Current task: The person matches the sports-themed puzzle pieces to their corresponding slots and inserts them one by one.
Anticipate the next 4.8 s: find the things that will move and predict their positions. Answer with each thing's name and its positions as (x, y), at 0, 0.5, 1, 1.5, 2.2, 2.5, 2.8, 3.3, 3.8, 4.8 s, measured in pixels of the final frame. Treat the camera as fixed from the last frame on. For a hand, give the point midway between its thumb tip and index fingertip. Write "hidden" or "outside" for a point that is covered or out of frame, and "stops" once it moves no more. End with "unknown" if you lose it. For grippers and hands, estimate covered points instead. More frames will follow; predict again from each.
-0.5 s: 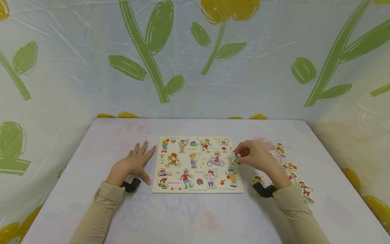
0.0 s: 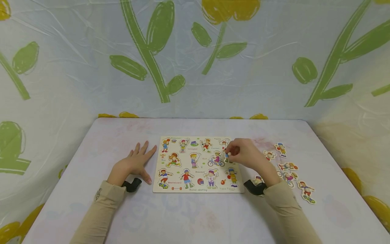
roller skater puzzle piece: (229, 155) (213, 157) (200, 163) (191, 173) (187, 180) stops
right hand: (234, 156) (218, 158) (206, 164) (198, 173) (193, 181) (193, 182) (194, 182) (195, 182) (210, 174) (246, 167)

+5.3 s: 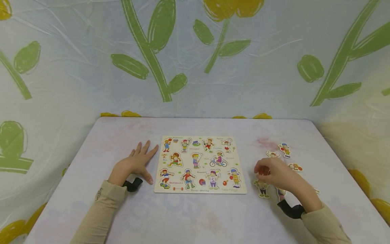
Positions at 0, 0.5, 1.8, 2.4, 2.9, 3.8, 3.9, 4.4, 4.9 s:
baseball player puzzle piece: (262, 187) (262, 187) (260, 184) (248, 178) (234, 176) (214, 179) stops
right hand: (262, 176) (264, 185) (263, 183) (251, 175) (238, 171) (219, 179) stops

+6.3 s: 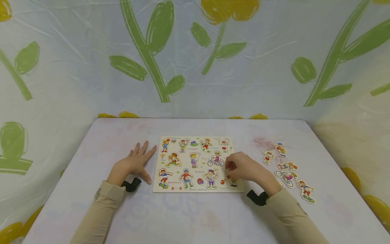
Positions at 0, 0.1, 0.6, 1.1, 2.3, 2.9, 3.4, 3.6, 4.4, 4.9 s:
cyclist puzzle piece: (286, 177) (286, 177) (286, 177) (286, 177) (286, 177) (284, 175) (276, 170) (271, 168) (252, 161) (238, 159)
right hand: (234, 172) (237, 170) (254, 168) (280, 169) (290, 176) (289, 174) (282, 171) (278, 169) (258, 161) (243, 158)

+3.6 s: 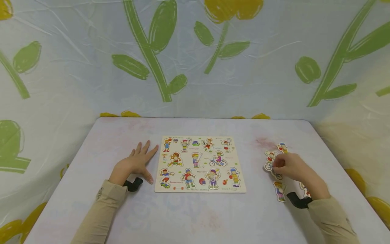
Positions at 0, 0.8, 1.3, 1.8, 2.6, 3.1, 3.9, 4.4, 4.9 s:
cyclist puzzle piece: (274, 169) (255, 162) (240, 159) (227, 159) (219, 161) stops
right hand: (281, 170) (260, 162) (246, 158) (234, 159) (224, 160) (223, 160) (224, 161) (233, 161) (255, 162)

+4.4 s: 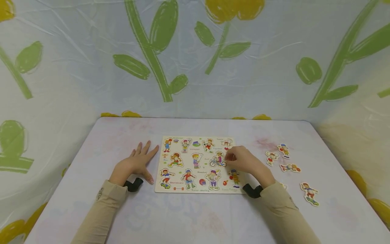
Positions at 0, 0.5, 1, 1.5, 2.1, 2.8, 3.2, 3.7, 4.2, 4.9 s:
skateboarder puzzle piece: (310, 194) (310, 194) (310, 194) (310, 194) (310, 194) (310, 193) (307, 191) (300, 184) (289, 175) (273, 163)
right hand: (233, 162) (255, 163) (283, 169) (301, 177) (312, 190) (314, 192) (310, 189) (303, 183) (293, 175) (276, 164)

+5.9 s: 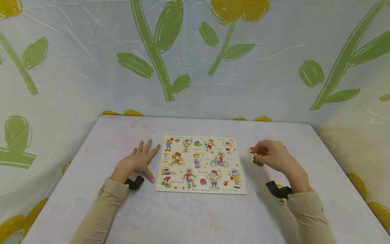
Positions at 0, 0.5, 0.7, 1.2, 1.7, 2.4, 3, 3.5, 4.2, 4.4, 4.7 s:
skateboarder puzzle piece: (258, 155) (244, 151) (236, 150) (220, 150) (206, 153) (184, 160) (171, 172) (167, 176) stops
right hand: (261, 156) (247, 152) (240, 151) (223, 150) (209, 155) (188, 161) (177, 172) (174, 177) stops

